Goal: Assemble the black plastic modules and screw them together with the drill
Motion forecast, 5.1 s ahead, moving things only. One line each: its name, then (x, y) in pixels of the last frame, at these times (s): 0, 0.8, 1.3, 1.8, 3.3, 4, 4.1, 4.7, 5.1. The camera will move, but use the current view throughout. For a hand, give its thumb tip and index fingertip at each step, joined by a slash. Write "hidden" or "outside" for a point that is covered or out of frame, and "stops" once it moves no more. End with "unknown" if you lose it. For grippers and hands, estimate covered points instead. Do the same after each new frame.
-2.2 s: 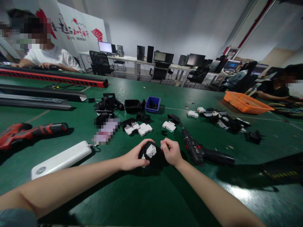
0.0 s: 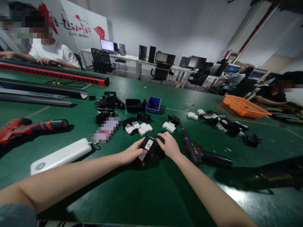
black and white plastic module: (147, 149) (147, 150) (146, 143) (146, 143) (144, 142) (156, 155) (154, 151) (157, 154) (155, 151)
left hand: (148, 153)/(154, 139) (150, 153)/(154, 141) (149, 144)/(149, 137) (150, 144)/(149, 137) (149, 149)/(148, 134) (155, 163)/(158, 142) (155, 161)/(158, 139) (156, 162)/(159, 143) (155, 160)/(158, 140)
right hand: (158, 139)/(157, 135) (159, 134)/(159, 135) (154, 143)/(153, 142) (151, 147)/(151, 146) (157, 139)/(157, 139) (148, 132)/(147, 134) (149, 132)/(147, 133) stops

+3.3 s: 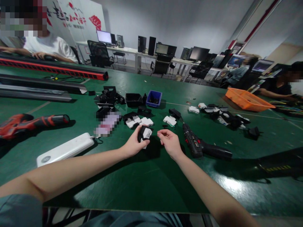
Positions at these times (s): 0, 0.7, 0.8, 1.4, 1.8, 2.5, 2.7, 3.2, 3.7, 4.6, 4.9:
black and white plastic module: (145, 135) (157, 148) (156, 144) (159, 147) (156, 143) (159, 150) (153, 141) (139, 125) (140, 125) stops
left hand: (150, 141)/(149, 128) (157, 155)/(159, 135) (156, 153)/(159, 133) (157, 154)/(160, 136) (157, 153)/(159, 133) (157, 158)/(162, 136) (153, 149)/(155, 128) (144, 127)/(140, 119) (147, 128)/(143, 119) (145, 130)/(141, 118) (145, 133)/(142, 119)
right hand: (158, 133)/(158, 132) (149, 126)/(148, 127) (150, 126)/(148, 127) (151, 125)/(150, 126) (151, 125)/(150, 126) (151, 125)/(150, 126) (151, 125)/(151, 124) (154, 121)/(151, 120) (147, 128)/(141, 120) (146, 129)/(143, 124) (146, 131)/(144, 123)

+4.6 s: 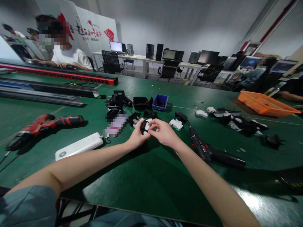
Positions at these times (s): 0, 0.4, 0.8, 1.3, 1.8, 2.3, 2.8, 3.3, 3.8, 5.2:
black cordless drill: (203, 149) (203, 149) (203, 149) (203, 149) (201, 148) (221, 138) (199, 153) (194, 155) stops
left hand: (151, 133)/(147, 121) (151, 135)/(148, 122) (151, 134)/(148, 122) (145, 127)/(146, 123) (147, 128)/(149, 126) (148, 126)/(143, 116) (149, 128)/(144, 118) (150, 129)/(147, 119) stops
right hand: (151, 131)/(148, 127) (152, 133)/(150, 125) (149, 132)/(150, 129) (208, 143)/(204, 136) (205, 155)/(205, 145) (210, 147)/(205, 140) (198, 159)/(188, 156) (195, 164)/(184, 163) stops

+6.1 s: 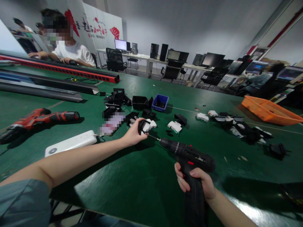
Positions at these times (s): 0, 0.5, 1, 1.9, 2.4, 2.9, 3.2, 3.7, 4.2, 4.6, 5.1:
black and white plastic module: (144, 127) (142, 128) (162, 119) stops
black cordless drill: (190, 162) (192, 159) (191, 165) (198, 166) (205, 152) (195, 143) (200, 148) stops
black plastic housing: (149, 115) (149, 115) (149, 115) (149, 115) (149, 115) (149, 115) (149, 115) (149, 115) (151, 144) (141, 142) (143, 142)
left hand: (147, 134)/(146, 120) (146, 135)/(145, 118) (163, 126)/(169, 112) (158, 131)/(163, 126) (143, 153)/(147, 154) (142, 155)/(145, 154) (142, 157)/(144, 158) (142, 152)/(145, 152) (139, 129)/(146, 137) (140, 137)/(143, 143) (140, 137)/(142, 144)
right hand: (190, 171)/(178, 169) (194, 161)/(181, 166) (194, 169)/(180, 177) (202, 171)/(187, 173) (205, 159)/(208, 140) (200, 152)/(196, 135) (170, 135)/(169, 127) (151, 111)/(152, 111) (153, 140)/(151, 137) (157, 140)/(154, 134) (146, 129)/(153, 120)

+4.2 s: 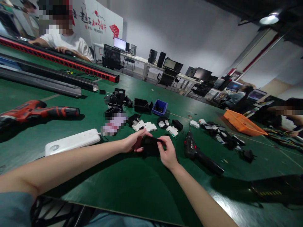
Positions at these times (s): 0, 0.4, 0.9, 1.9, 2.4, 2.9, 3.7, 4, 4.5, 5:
black plastic housing: (151, 146) (142, 143) (143, 143) (150, 144) (150, 144) (149, 146) (149, 148) (146, 141) stops
white plastic block: (150, 127) (150, 127) (150, 127) (161, 140) (157, 143) (155, 144) (145, 142) (143, 137) (144, 139) (145, 139)
left hand: (147, 131)/(151, 138) (147, 139)/(149, 144) (148, 138)/(148, 145) (149, 137)/(148, 143) (151, 140)/(153, 140) (150, 143)/(154, 139) (151, 141)/(155, 141) (149, 134)/(154, 141) (150, 139)/(153, 142) (149, 143)/(153, 142)
right hand: (160, 142)/(158, 139) (163, 142)/(160, 137) (149, 131)/(155, 124) (172, 140)/(168, 139) (161, 147)/(163, 140) (158, 148)/(161, 139) (154, 157)/(153, 142) (166, 144)/(168, 138) (168, 143)/(168, 141) (163, 145)/(163, 146)

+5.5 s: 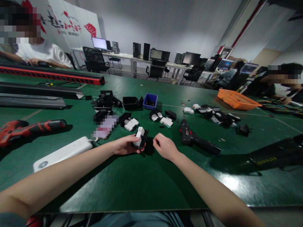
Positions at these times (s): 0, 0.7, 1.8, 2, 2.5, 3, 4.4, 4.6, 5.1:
white plastic block: (139, 136) (139, 137) (139, 134) (142, 138) (143, 139) (144, 139) (145, 142) stops
left hand: (140, 139)/(145, 138) (140, 140)/(145, 138) (144, 142)/(144, 134) (146, 148)/(143, 131) (147, 149)/(144, 131) (148, 150)/(145, 132) (146, 151)/(147, 133) stops
right hand: (155, 140)/(155, 143) (156, 140)/(154, 139) (155, 137)/(153, 137) (153, 140)/(152, 138) (146, 145)/(148, 144) (146, 145)/(148, 144) (146, 147)/(154, 155) (155, 140)/(158, 144) (166, 132)/(169, 130)

